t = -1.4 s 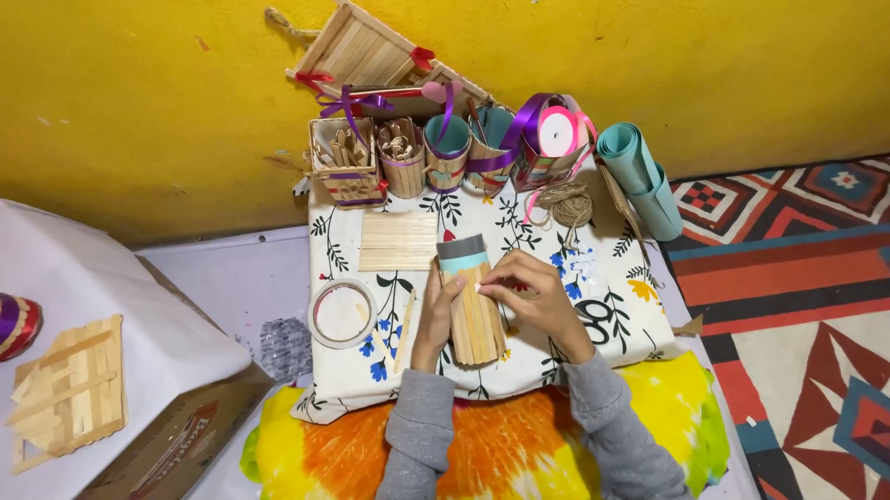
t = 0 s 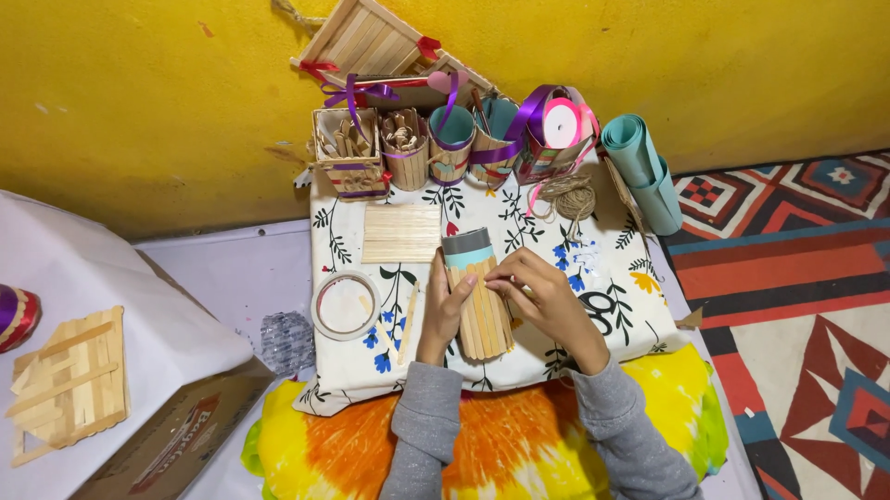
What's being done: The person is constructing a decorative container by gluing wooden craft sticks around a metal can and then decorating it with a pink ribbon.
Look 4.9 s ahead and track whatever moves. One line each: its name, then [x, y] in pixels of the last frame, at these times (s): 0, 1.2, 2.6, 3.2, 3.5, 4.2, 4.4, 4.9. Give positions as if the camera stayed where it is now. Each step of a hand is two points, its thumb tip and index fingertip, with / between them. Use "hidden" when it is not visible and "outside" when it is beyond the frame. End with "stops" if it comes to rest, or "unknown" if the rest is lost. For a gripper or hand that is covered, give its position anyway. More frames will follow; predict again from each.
left hand: [479, 273]/[450, 233] [482, 269]/[452, 232] [475, 271]/[451, 233] [475, 271]/[450, 234] [474, 272]/[450, 234] [477, 272]/[455, 233] [478, 270]/[455, 232] [459, 272]/[461, 242]
right hand: [493, 282]/[487, 280] [488, 280]/[485, 279] [494, 279]/[492, 278] [489, 268]/[489, 267] [491, 268]/[491, 269] [598, 252]/[595, 247] [567, 264]/[568, 256] [486, 322]/[487, 283]

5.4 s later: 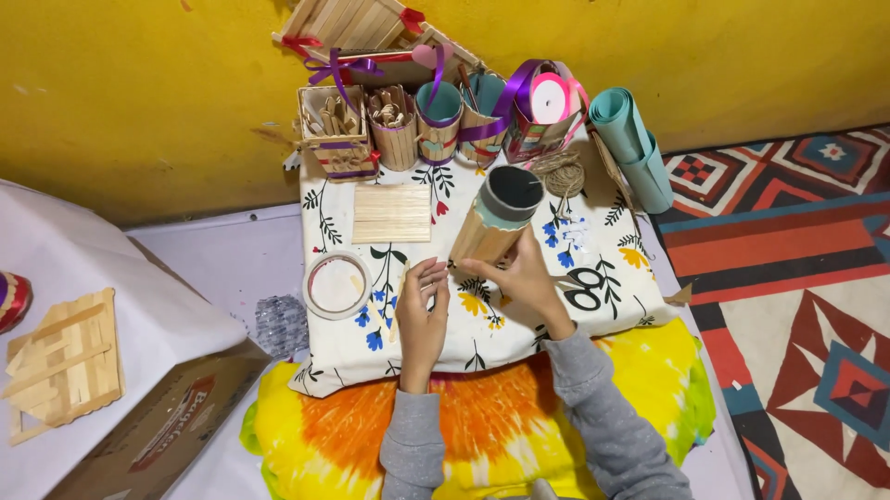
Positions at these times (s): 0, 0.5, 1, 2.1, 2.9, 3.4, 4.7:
can covered with wooden craft sticks: [494, 225] [471, 238] stops
piece of jute twine: [548, 165] [548, 165] [548, 165] [542, 160] [545, 179] [544, 150] [491, 164]
left hand: [445, 281]/[434, 261] [463, 286]/[444, 258] [467, 288]/[446, 260] [460, 286]/[443, 260] [457, 288]/[442, 263] [445, 287]/[446, 283] [443, 180]/[447, 176]
right hand: [462, 269]/[499, 211] [447, 277]/[472, 218] [526, 230]/[515, 207] [576, 146]/[554, 112] [571, 180]/[567, 182] [571, 134]/[563, 136] [535, 153]/[534, 152]

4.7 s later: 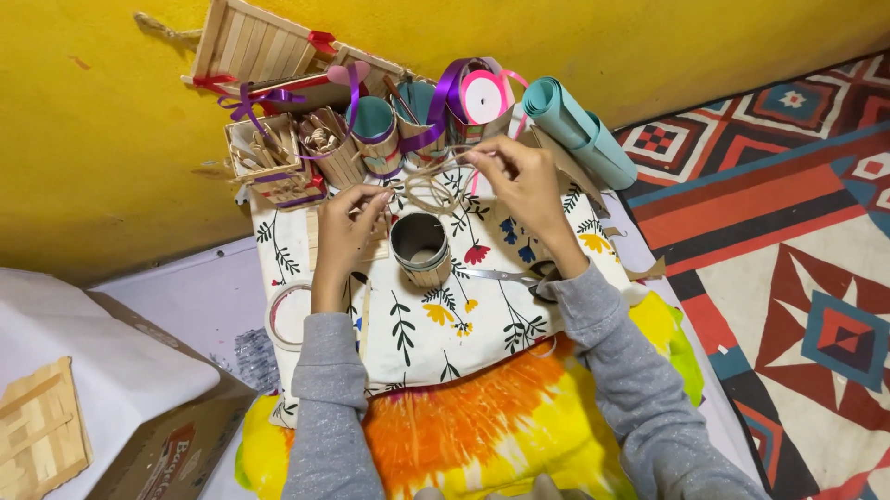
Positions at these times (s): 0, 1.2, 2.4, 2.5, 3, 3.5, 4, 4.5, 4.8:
piece of jute twine: [431, 172] [465, 178] [413, 191] [414, 190] [445, 146] [607, 64] [488, 127] [421, 161] [392, 183]
left hand: [386, 196]/[391, 191] [350, 197]/[361, 208] [391, 193]/[411, 187] [394, 192]/[415, 187] [348, 185]/[368, 180] [335, 205]/[350, 203] [389, 178]/[385, 152] [364, 205]/[369, 204] [336, 210]/[346, 211]
right hand: [468, 157]/[468, 156] [590, 167]/[575, 159] [413, 214]/[409, 191] [416, 207]/[412, 194] [487, 128]/[481, 128] [647, 56]/[636, 63] [508, 112]/[504, 116] [479, 125]/[471, 116] [450, 167]/[446, 161]

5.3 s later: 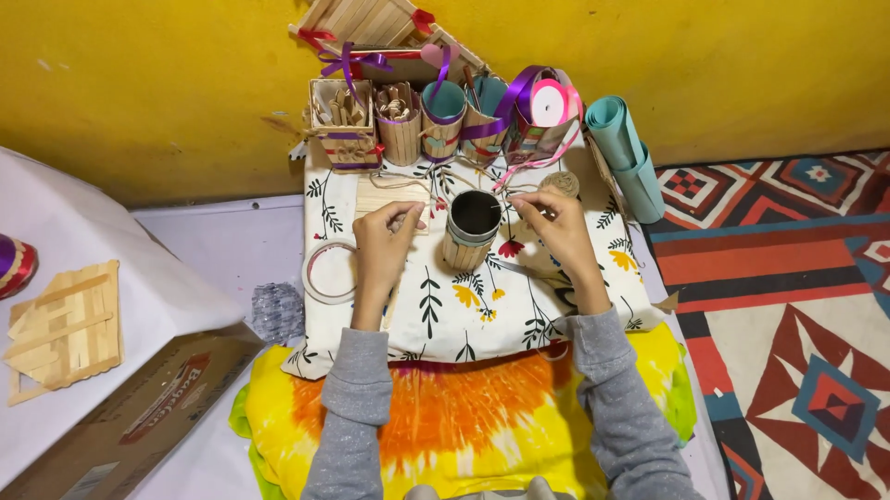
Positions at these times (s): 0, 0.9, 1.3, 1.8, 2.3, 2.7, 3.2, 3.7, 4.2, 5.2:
can covered with wooden craft sticks: [471, 231] [471, 231] [471, 231] [481, 232] [481, 279] [481, 281] [476, 267] [467, 229] stops
piece of jute twine: [466, 199] [455, 213] [454, 207] [462, 217] [474, 266] [475, 270] [466, 254] [462, 248] [464, 258] [464, 245]
left hand: [421, 207]/[427, 207] [444, 218]/[449, 214] [447, 211]/[454, 206] [448, 225]/[456, 216] [447, 283]/[456, 269] [449, 286]/[456, 276] [442, 271]/[445, 263] [433, 246]/[436, 230] [440, 256]/[430, 237] [452, 252]/[440, 245]
right hand: [517, 203]/[514, 195] [484, 202]/[472, 193] [487, 199]/[474, 199] [505, 206]/[485, 202] [505, 305]/[497, 260] [503, 315]/[498, 269] [495, 282]/[485, 245] [506, 216]/[482, 218] [495, 241]/[499, 230] [480, 251]/[488, 236]

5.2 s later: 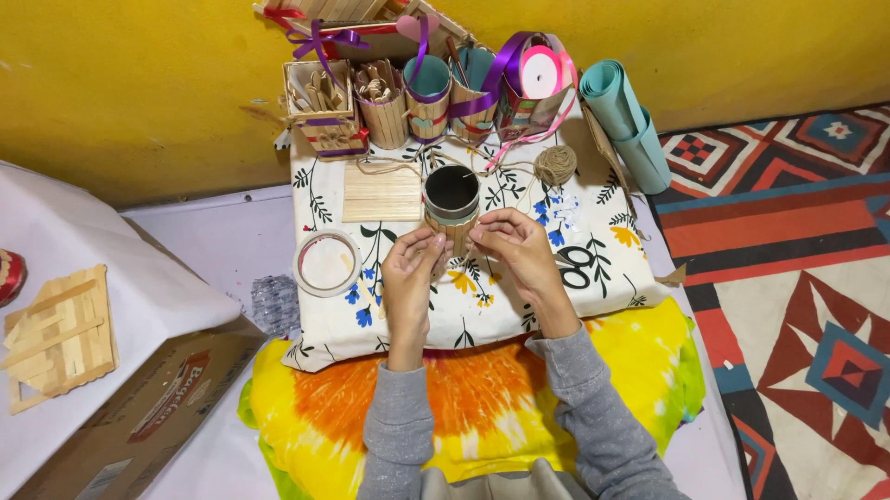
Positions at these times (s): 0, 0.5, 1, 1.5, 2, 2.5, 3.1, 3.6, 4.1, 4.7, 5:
piece of jute twine: [453, 231] [458, 234] [462, 241] [465, 245] [466, 247] [466, 248] [465, 247] stops
left hand: [441, 239]/[429, 232] [449, 244]/[439, 237] [460, 248]/[449, 246] [471, 256]/[460, 247] [491, 269]/[466, 250] [468, 263]/[465, 251] [463, 261]/[454, 247] [452, 260]/[429, 231] [459, 261]/[448, 253] [460, 258]/[456, 248] [462, 258]/[460, 250]
right hand: [470, 236]/[479, 219] [476, 233]/[481, 220] [477, 240]/[482, 230] [477, 251]/[483, 244] [472, 250]/[482, 241] [475, 262]/[481, 244] [472, 256]/[483, 249] [461, 256]/[475, 249] [460, 254]/[475, 251] [466, 253]/[480, 250] [469, 252]/[479, 250]

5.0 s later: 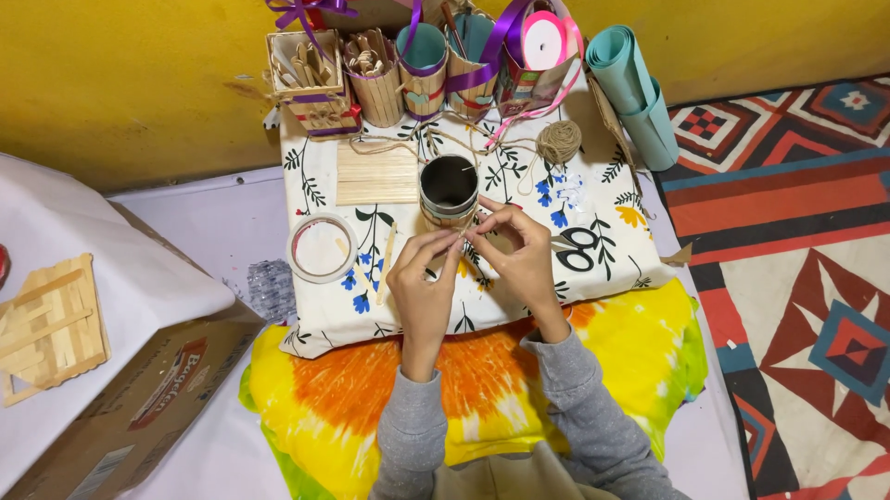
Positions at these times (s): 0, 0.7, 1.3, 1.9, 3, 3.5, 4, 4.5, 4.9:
left hand: [461, 240]/[458, 232] [458, 238]/[454, 232] [454, 240]/[452, 234] [441, 233]/[443, 231] [462, 230]/[399, 181] [462, 232]/[396, 172] [462, 234]/[402, 175] [472, 255]/[425, 184] [448, 238]/[430, 202]
right hand: [468, 234]/[479, 232] [474, 231]/[484, 227] [473, 227]/[489, 228] [470, 224]/[494, 229] [465, 225]/[493, 219] [469, 232]/[492, 209] [458, 230]/[489, 189] [434, 249]/[489, 181] [470, 232]/[479, 184]

